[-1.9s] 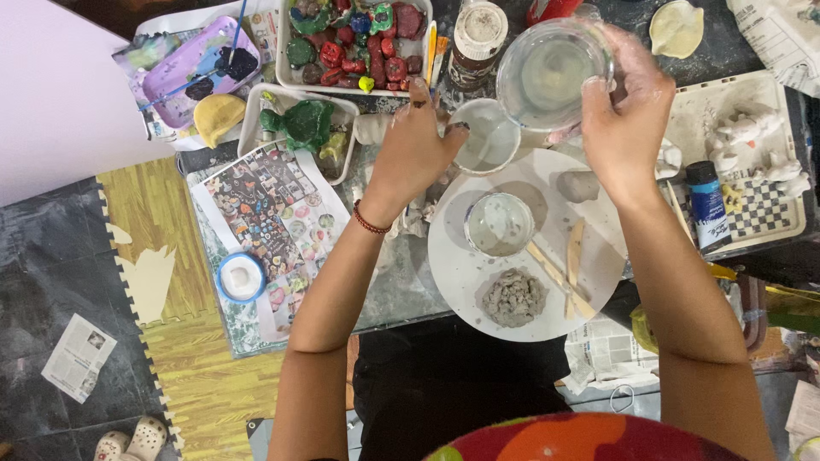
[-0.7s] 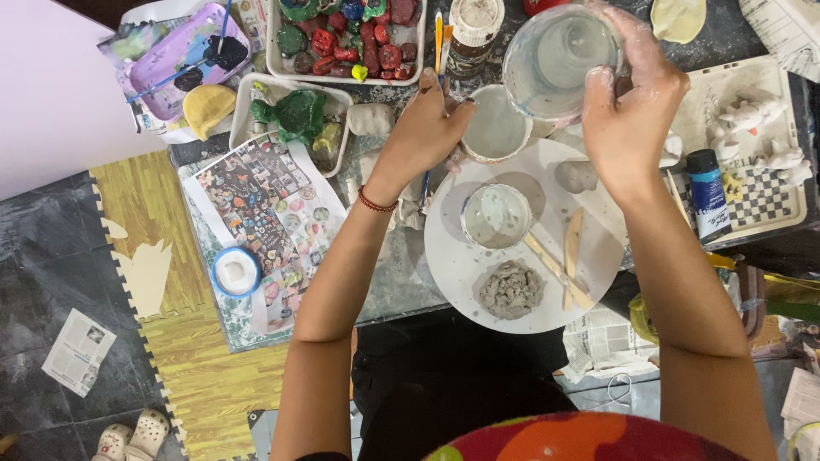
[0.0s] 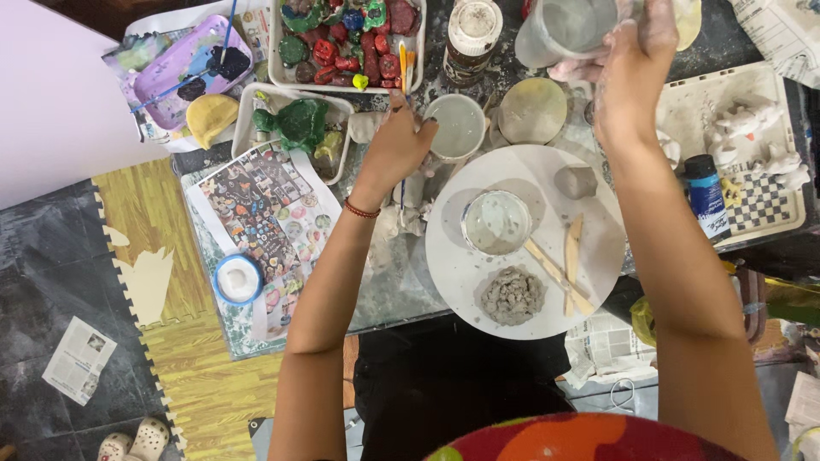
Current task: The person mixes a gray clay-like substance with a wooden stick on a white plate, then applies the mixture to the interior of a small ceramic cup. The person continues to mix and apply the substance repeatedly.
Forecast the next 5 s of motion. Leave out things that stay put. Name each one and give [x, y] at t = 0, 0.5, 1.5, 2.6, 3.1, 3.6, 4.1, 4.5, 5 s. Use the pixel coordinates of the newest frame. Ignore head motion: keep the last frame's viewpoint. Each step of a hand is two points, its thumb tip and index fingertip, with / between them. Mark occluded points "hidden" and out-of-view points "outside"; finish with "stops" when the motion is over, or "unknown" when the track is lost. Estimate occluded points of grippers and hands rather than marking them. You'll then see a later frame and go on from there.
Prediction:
clear plastic cup: [564, 28] [543, 31] [558, 60] stops
blue-handled paintbrush: [405, 141] [422, 99] [527, 93] [507, 134] stops
yellow paintbrush: [402, 69] [417, 89] [507, 56] [419, 141] [420, 146] stops
crumbly gray clay lump: [511, 296] [511, 296] [511, 296] [511, 296] [511, 296] [511, 296] [511, 296] [504, 305] [579, 295]
left hand: [432, 123]/[407, 113] [432, 136]/[404, 108] [510, 86]/[531, 72] [404, 153]/[402, 145] [415, 160]/[409, 121] [441, 218]/[421, 195] [455, 249]/[456, 225] [457, 246]/[446, 220] [499, 299]/[490, 261]
right hand: [620, 24]/outside [575, 29]/outside [532, 169]/[529, 159] [571, 162]/[595, 113] [543, 149]/[549, 124] [550, 203]/[569, 204] [496, 339]/[520, 281] [487, 322]/[499, 282] [588, 311]/[567, 286]

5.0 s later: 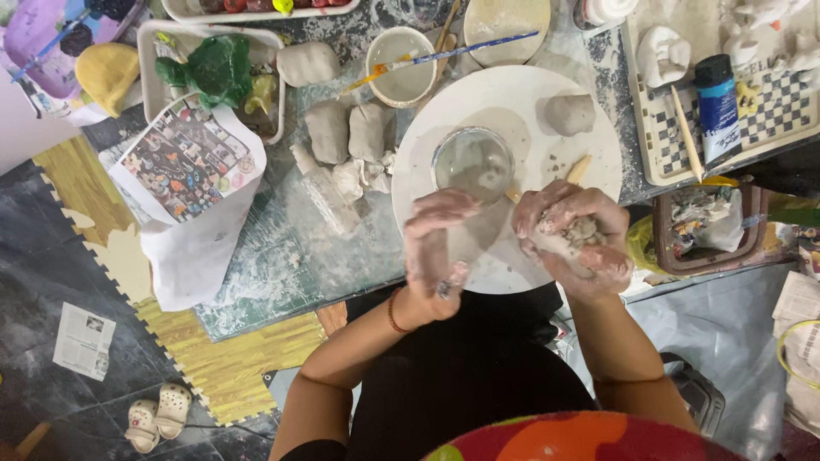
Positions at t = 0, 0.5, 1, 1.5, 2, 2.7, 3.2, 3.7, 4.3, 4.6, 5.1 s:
crumbly gray clay lump: [570, 238] [547, 248] [574, 239] [576, 246] [585, 245] [568, 239] [605, 246] [623, 229] [582, 236] [576, 232] [557, 202]
left hand: [476, 254]/[460, 212] [514, 194]/[581, 185] [540, 197]/[610, 199] [536, 191]/[580, 202] [559, 186]/[585, 199] [535, 161]/[537, 225] [555, 218]/[564, 173] [600, 172]/[636, 135] [596, 222]/[580, 208] [584, 201]/[576, 194] [538, 157]/[536, 144]
right hand: [582, 257]/[555, 229] [521, 267]/[531, 234] [558, 278]/[638, 176] [595, 267]/[600, 205] [625, 233]/[618, 155] [654, 302]/[628, 187] [570, 232]/[583, 218] [609, 234]/[618, 220] [536, 264]/[605, 192] [550, 233]/[600, 201] [540, 176]/[564, 177]

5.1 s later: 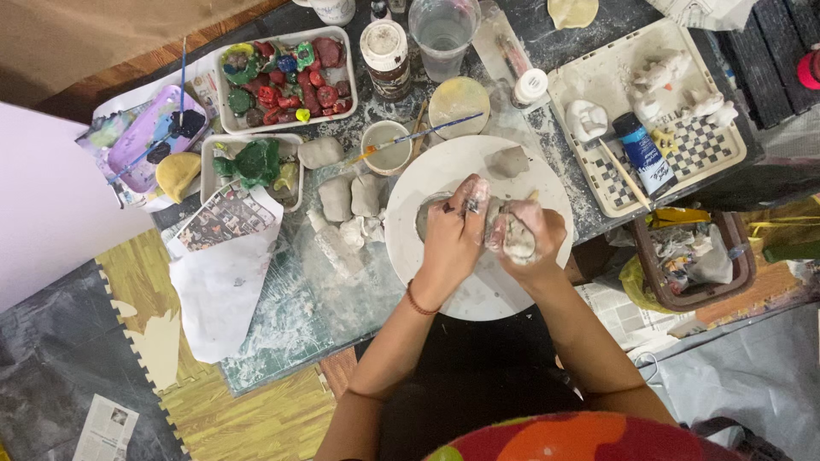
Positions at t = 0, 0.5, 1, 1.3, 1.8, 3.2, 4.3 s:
crumbly gray clay lump: [510, 234] [525, 206] [514, 217] [517, 213] [517, 236] [521, 230] [510, 247]
left hand: [483, 199]/[484, 192] [501, 229]/[487, 176] [503, 221]/[494, 186] [498, 229]/[506, 191] [534, 259]/[510, 202] [504, 260]/[491, 209] [460, 199]/[512, 193]
right hand: [489, 214]/[507, 212] [540, 217]/[525, 151] [542, 224]/[517, 159] [533, 218]/[526, 161] [579, 202]/[558, 155] [551, 241]/[577, 194] [483, 262]/[503, 216]

